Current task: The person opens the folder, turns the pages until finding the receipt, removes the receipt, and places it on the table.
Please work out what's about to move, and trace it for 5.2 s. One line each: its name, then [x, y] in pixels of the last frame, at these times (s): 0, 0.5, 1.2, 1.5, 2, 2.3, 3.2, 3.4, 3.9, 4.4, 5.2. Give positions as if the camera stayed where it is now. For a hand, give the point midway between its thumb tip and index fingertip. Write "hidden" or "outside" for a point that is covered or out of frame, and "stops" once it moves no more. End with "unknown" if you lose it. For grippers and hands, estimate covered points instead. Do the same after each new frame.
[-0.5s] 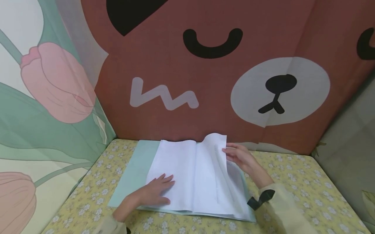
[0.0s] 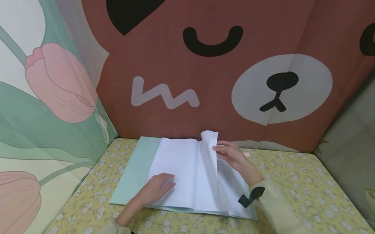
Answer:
white printed page: [210, 173] [208, 175] [196, 182] [194, 182] [192, 181] [191, 179] [179, 174] [177, 174] stops
left hand: [177, 180] [179, 170] [183, 172] [185, 175] [183, 178] [182, 178] [164, 172] [162, 173] [160, 178] [174, 185] [178, 196]
right hand: [215, 146] [203, 151] [190, 159] [188, 161] [186, 160] [186, 158] [199, 149] [200, 149] [211, 151] [220, 150] [229, 145]

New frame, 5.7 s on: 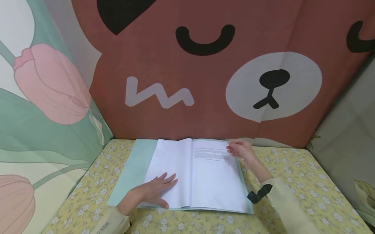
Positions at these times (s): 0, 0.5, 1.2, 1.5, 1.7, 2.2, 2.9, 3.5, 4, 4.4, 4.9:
white printed page: [217, 174] [217, 174] [217, 174] [217, 174] [217, 174] [217, 174] [217, 174] [216, 170] [214, 171] [212, 176] [208, 176]
right hand: [230, 143] [235, 148] [230, 151] [230, 153] [230, 153] [229, 154] [229, 154] [229, 142] [225, 140] [218, 143] [212, 141]

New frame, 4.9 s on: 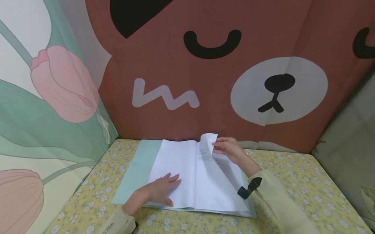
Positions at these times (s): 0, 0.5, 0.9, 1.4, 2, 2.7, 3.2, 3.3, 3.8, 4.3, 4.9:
white printed page: [214, 174] [211, 173] [208, 173] [197, 174] [193, 174] [190, 174] [182, 172] [180, 172] [174, 172] stops
left hand: [180, 193] [180, 175] [176, 168] [178, 173] [182, 176] [182, 178] [170, 177] [166, 176] [155, 173] [155, 170] [168, 177]
right hand: [216, 143] [208, 141] [199, 141] [191, 144] [187, 146] [187, 144] [206, 146] [210, 147] [219, 151] [225, 153] [226, 153]

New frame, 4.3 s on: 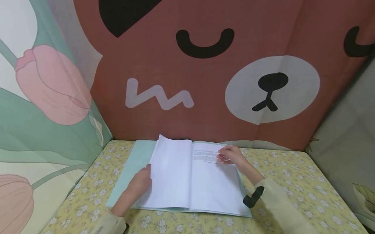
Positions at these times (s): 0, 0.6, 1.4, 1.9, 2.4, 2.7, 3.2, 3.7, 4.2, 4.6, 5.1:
left hand: [150, 171] [163, 178] [170, 191] stops
right hand: [220, 153] [221, 153] [223, 152] [225, 152] [224, 153] [224, 154] [225, 154] [224, 154] [223, 153] [222, 145] [229, 143]

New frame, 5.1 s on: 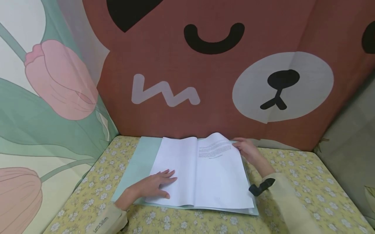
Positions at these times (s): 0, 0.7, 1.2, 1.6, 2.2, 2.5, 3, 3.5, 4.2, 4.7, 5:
white printed page: [222, 172] [216, 168] [206, 168] [198, 170] [190, 170] [185, 170] [183, 170] [177, 168] stops
right hand: [235, 142] [226, 139] [211, 139] [204, 140] [198, 139] [193, 139] [187, 140] [190, 139] [208, 144] [217, 144] [221, 144]

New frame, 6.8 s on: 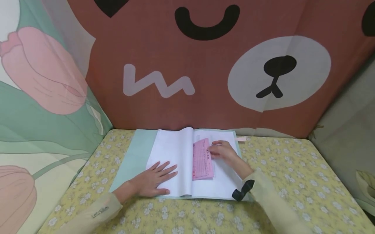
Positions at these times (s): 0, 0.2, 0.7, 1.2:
pink paper receipt: [202, 159] [202, 160] [225, 152] [260, 159]
right hand: [211, 147] [209, 149] [232, 142] [269, 149]

